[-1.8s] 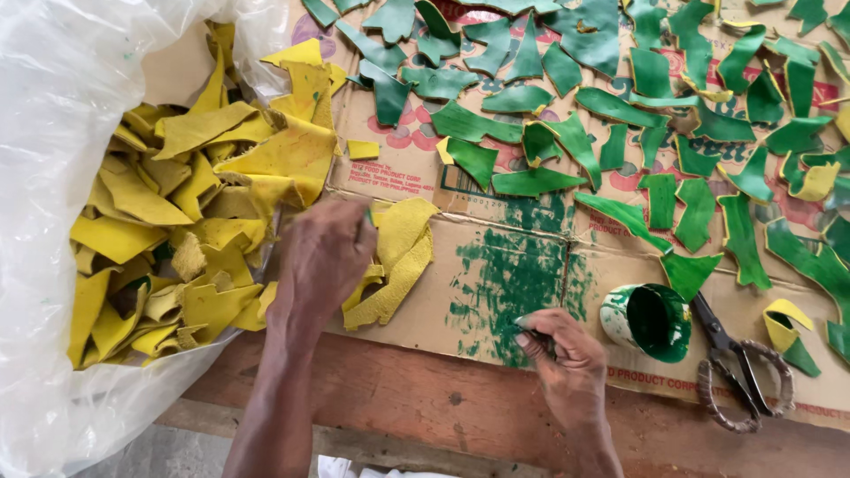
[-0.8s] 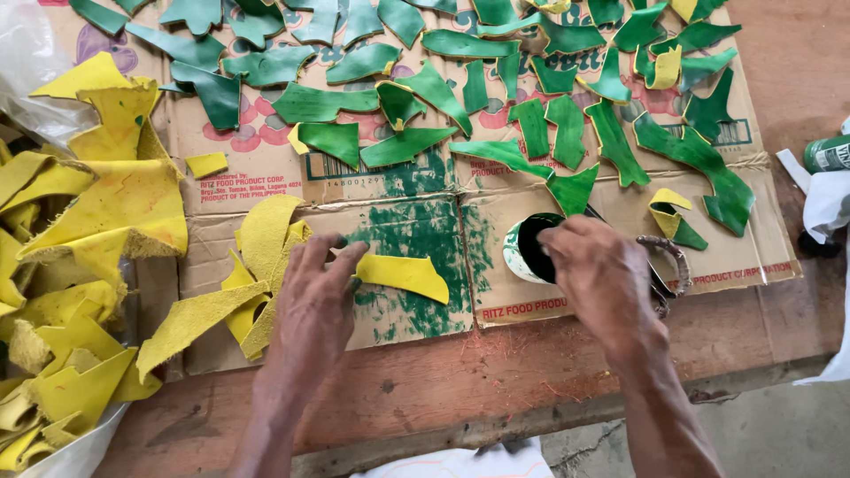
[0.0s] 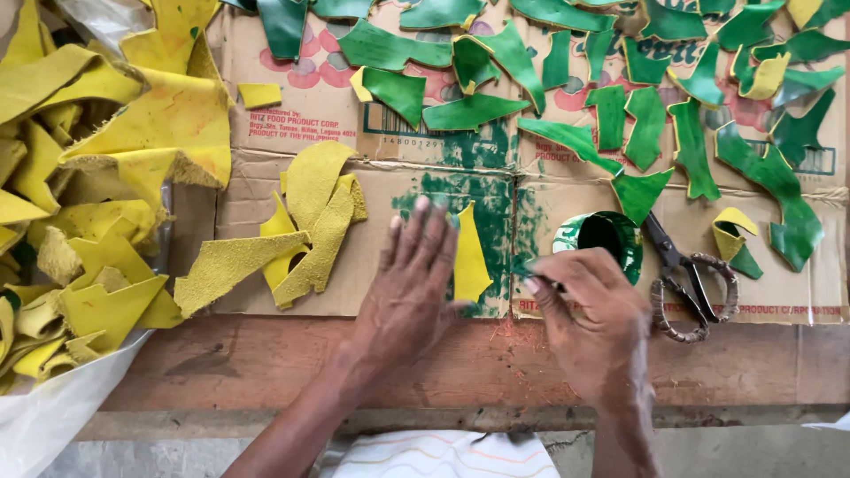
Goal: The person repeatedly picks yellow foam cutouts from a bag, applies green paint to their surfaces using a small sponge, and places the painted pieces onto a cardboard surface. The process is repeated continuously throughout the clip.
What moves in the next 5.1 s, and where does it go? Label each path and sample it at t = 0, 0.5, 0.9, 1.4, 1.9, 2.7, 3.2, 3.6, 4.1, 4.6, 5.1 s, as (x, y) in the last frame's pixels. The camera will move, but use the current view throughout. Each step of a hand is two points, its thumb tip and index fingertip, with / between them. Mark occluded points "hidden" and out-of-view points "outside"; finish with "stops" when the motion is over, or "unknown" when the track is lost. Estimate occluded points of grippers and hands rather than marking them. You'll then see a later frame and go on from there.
small green-stained sponge: (526, 271) (543, 263) (480, 285) (478, 195) (457, 296) (468, 187) (466, 291) (473, 234) (476, 325) (467, 196) (470, 329)
flared foam strip: (469, 259) (477, 281) (465, 259) (465, 259) (463, 260) (464, 257) (458, 259) (466, 260) (467, 256) (457, 265) (457, 265)
left hand: (467, 302)/(448, 220) (504, 250)/(490, 185) (420, 221)/(430, 193) (418, 215)/(425, 201) (433, 214)/(440, 198) (434, 207)/(433, 189) (429, 214)/(447, 201) (435, 212)/(443, 197) (437, 214)/(443, 201) (439, 218)/(429, 174) (434, 214)/(423, 172)
right hand: (530, 281)/(534, 266) (551, 275)/(560, 262) (489, 298)/(488, 287) (485, 206)/(479, 191) (481, 307)/(460, 291) (479, 197)/(471, 183) (479, 292)/(462, 283) (488, 251)/(479, 235) (496, 337)/(485, 318) (480, 198)/(472, 186) (487, 332)/(473, 325)

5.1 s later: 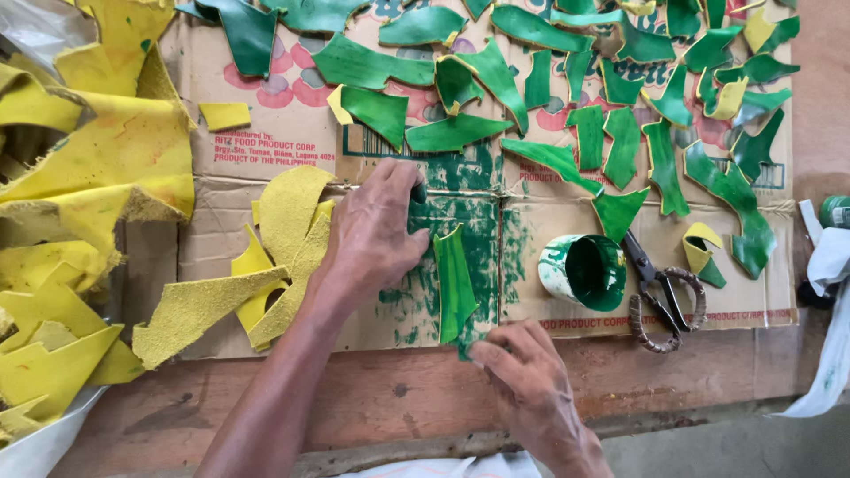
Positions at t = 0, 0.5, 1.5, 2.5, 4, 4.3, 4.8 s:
small green-stained sponge: (466, 348) (441, 248) (470, 274) (489, 403) (482, 327) (476, 321) (482, 324)
rough triangular yellow foam piece: (199, 309) (199, 309) (199, 309) (199, 309) (199, 309) (194, 315) (171, 390)
left hand: (425, 234)/(412, 192) (426, 233)/(411, 184) (423, 234)/(408, 189) (417, 233)/(422, 191) (268, 184)/(237, 135) (353, 229)/(346, 196) (454, 282)/(438, 188)
right hand: (483, 350)/(470, 345) (460, 255)/(444, 247) (483, 281)/(470, 278) (507, 408)/(497, 398) (488, 333)/(494, 323) (481, 325)/(486, 314) (485, 327)/(490, 317)

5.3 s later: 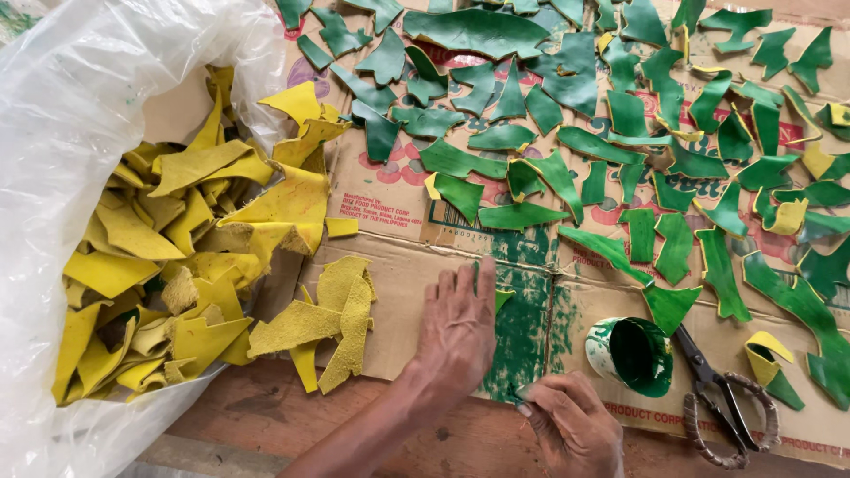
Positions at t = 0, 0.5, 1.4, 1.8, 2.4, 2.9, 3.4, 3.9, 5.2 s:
small green-stained sponge: (521, 394) (504, 390) (498, 391) (487, 396) (525, 398) (532, 382) (470, 302) (466, 320) (468, 321)
flared foam strip: (499, 305) (391, 235) (356, 190) stops
long notched foam strip: (352, 335) (352, 335) (352, 335) (364, 303) (439, 311) (475, 338) (469, 316) (469, 344) (482, 372)
left hand: (468, 327)/(486, 255) (432, 274)/(445, 266) (352, 240)/(348, 234) (354, 317)/(361, 287) (369, 295)/(381, 263) (437, 308)/(467, 277) (436, 286)/(447, 252) (440, 293)/(450, 281) (449, 318)/(470, 304)
right hand: (521, 400)/(526, 388) (510, 399)/(513, 384) (504, 401)/(508, 386) (493, 402)/(494, 392) (530, 406)/(536, 394) (535, 393)/(538, 376) (489, 312)/(476, 298) (479, 327)/(468, 313) (482, 336)/(471, 320)

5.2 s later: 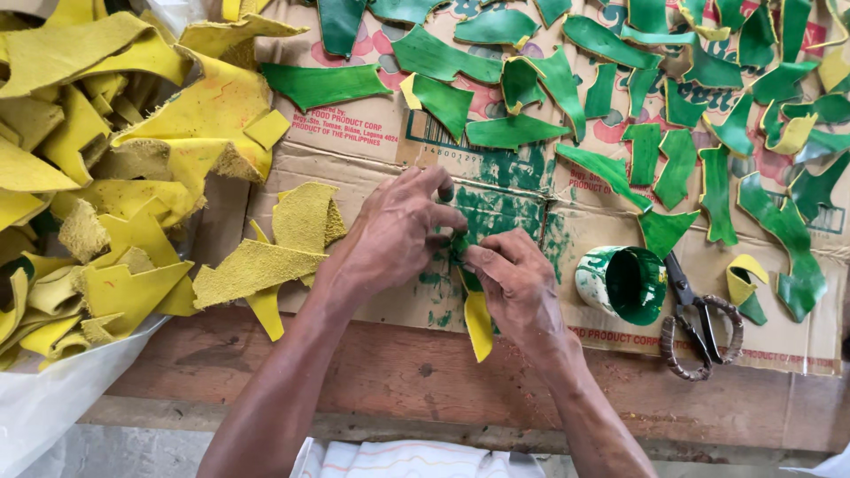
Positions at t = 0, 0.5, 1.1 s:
small green-stained sponge: (460, 250) (473, 290) (480, 297)
long notched foam strip: (474, 303) (476, 296) (479, 260)
left hand: (435, 245)/(461, 229) (442, 250)/(464, 233) (442, 207)/(465, 197)
right hand: (474, 264)/(465, 250) (479, 297)/(472, 286) (488, 304)/(477, 293)

